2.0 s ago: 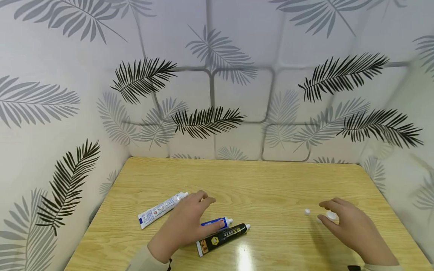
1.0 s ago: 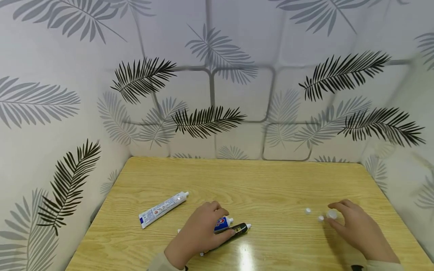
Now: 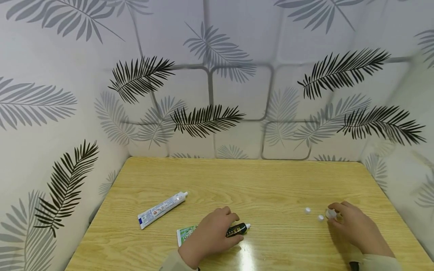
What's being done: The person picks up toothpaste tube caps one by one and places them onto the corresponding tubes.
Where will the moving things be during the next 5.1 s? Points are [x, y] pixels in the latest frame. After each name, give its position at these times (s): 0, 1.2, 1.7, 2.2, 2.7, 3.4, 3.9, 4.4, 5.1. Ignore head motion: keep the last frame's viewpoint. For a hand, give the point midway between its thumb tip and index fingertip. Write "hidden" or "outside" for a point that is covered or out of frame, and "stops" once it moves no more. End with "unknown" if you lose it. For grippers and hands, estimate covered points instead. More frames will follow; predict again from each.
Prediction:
black toothpaste tube: [232, 231] [242, 229] [243, 231] [245, 236] [245, 239] [246, 239] [244, 237] [246, 235] [251, 227]
large white toothpaste cap: [331, 214] [332, 214] [332, 216] [331, 215] [330, 215] [318, 211] [310, 212] [303, 213] [291, 216]
left hand: [240, 222] [238, 227] [236, 226] [237, 230] [239, 231] [236, 233] [239, 230] [241, 228] [250, 217]
right hand: [320, 208] [319, 208] [320, 209] [318, 208] [317, 208] [308, 205] [300, 205] [294, 207] [283, 208]

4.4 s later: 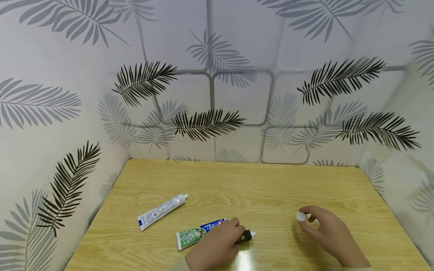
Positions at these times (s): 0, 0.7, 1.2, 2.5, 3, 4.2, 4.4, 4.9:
black toothpaste tube: [244, 236] [250, 228] [253, 226] [254, 228] [256, 230] stops
large white toothpaste cap: [301, 217] [290, 220] [285, 221] [275, 224] [273, 227] [270, 229] stops
left hand: [240, 231] [249, 220] [253, 217] [253, 219] [254, 220] stops
right hand: [293, 211] [282, 212] [278, 215] [266, 219] stops

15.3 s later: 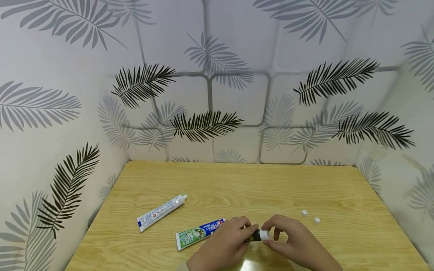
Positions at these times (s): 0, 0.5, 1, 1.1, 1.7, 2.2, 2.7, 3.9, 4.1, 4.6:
black toothpaste tube: [255, 236] [254, 236] [254, 235] [254, 236] [255, 238] [256, 241] [255, 243] [240, 243] stops
large white toothpaste cap: [264, 235] [264, 235] [265, 235] [265, 235] [264, 238] [267, 242] stops
left hand: [253, 225] [253, 225] [254, 226] [253, 225] [253, 229] [252, 233] [253, 236] [249, 230] [244, 223] [234, 215]
right hand: [260, 228] [260, 228] [259, 228] [259, 228] [262, 226] [262, 227] [264, 227] [268, 224] [273, 219] [284, 212]

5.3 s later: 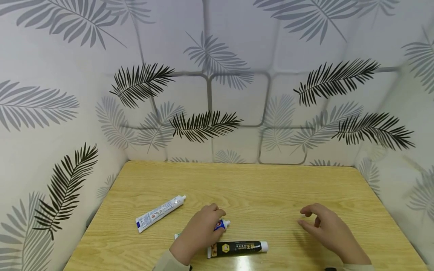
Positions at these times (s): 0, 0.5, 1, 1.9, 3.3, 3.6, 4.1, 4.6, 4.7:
blue and green toothpaste tube: [219, 226] [218, 226] [219, 227] [218, 228] [225, 223] [229, 224] [236, 228] [241, 230] [241, 231]
small white toothpaste cap: [317, 221] [317, 221] [317, 221] [316, 222] [304, 218] [295, 218] [277, 222] [267, 224] [266, 224]
left hand: [226, 215] [224, 215] [223, 218] [220, 222] [228, 215] [232, 216] [238, 219] [242, 221] [243, 222]
right hand: [293, 210] [298, 213] [303, 214] [306, 215] [297, 213] [289, 213] [272, 213] [263, 216] [262, 217]

